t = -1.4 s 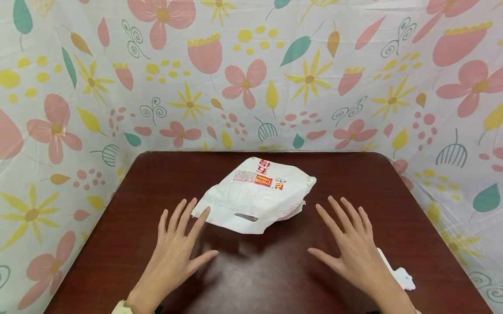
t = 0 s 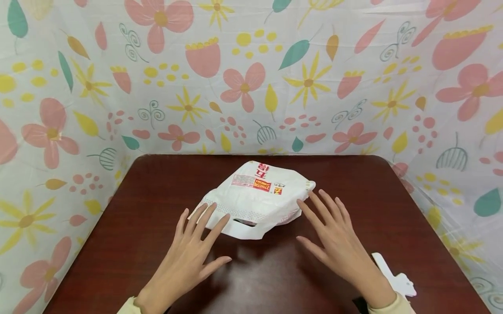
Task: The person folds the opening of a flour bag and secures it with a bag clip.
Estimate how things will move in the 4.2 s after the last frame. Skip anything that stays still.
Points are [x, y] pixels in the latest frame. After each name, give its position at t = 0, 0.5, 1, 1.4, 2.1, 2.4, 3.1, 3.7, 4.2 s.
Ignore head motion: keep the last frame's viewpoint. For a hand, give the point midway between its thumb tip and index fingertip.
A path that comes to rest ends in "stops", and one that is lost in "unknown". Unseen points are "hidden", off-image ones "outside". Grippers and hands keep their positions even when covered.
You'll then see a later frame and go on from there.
left hand: [239, 237] [247, 239] [257, 236] [261, 231] [258, 226] [258, 224] [257, 219] stops
right hand: [306, 219] [294, 213] [290, 210] [287, 207] [289, 208] stops

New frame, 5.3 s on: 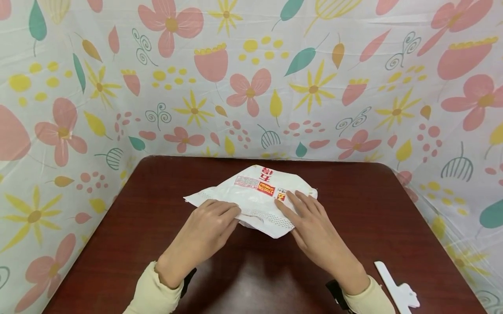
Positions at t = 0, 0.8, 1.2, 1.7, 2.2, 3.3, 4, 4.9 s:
white flour bag with red print: [258, 199] [258, 199] [258, 199] [258, 197] [259, 197] [261, 195] [261, 194] [261, 189]
left hand: [244, 218] [239, 215] [234, 211] [230, 208] [222, 202] [211, 181] [219, 182] [220, 172]
right hand: [293, 213] [294, 212] [296, 210] [298, 205] [300, 198] [302, 184] [303, 181] [312, 178]

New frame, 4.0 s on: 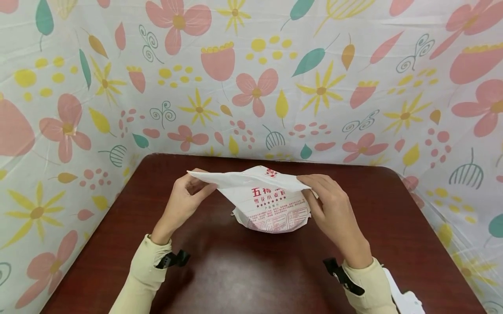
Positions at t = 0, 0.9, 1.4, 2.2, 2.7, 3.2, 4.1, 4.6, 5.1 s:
white flour bag with red print: [266, 196] [266, 191] [266, 186] [267, 184] [268, 183] [268, 182] [269, 183] [272, 186] [274, 188]
left hand: [223, 183] [225, 173] [228, 165] [228, 159] [228, 158] [229, 158] [230, 162] [233, 167] [235, 172]
right hand: [310, 184] [319, 181] [322, 180] [328, 176] [327, 186] [333, 184] [334, 184] [329, 184] [335, 182]

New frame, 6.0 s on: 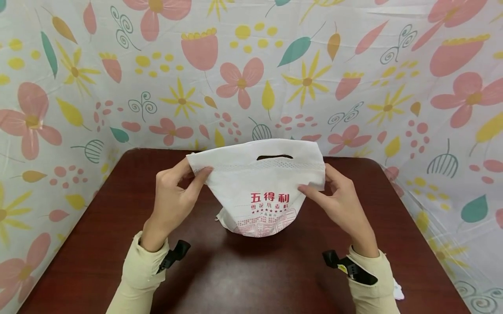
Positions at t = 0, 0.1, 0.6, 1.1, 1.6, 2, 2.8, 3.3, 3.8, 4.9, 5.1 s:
white flour bag with red print: [260, 185] [260, 185] [259, 187] [260, 186] [259, 186] [259, 187] [262, 197] [263, 199] [261, 199] [263, 191] [261, 186]
left hand: [219, 167] [219, 168] [219, 168] [217, 168] [214, 168] [205, 157] [222, 176] [241, 176] [267, 173] [291, 160] [289, 147]
right hand: [310, 179] [310, 179] [310, 181] [323, 184] [324, 179] [323, 181] [322, 184] [323, 184] [323, 184] [324, 183] [324, 180]

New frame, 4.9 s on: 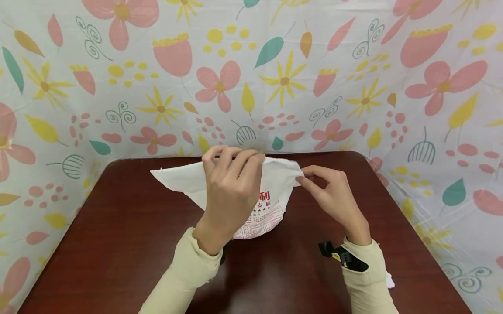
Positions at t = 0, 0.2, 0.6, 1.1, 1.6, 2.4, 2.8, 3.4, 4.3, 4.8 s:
left hand: [266, 158] [264, 146] [259, 145] [260, 145] [276, 163] [273, 154] [271, 153] [273, 159] [263, 173] [258, 177]

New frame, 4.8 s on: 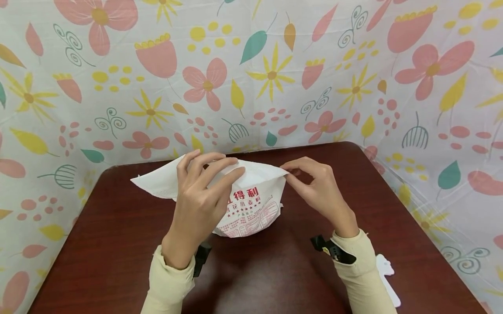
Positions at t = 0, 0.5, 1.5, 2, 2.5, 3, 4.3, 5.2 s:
right hand: [292, 173] [292, 174] [284, 172] [282, 173] [282, 175] [281, 177] stops

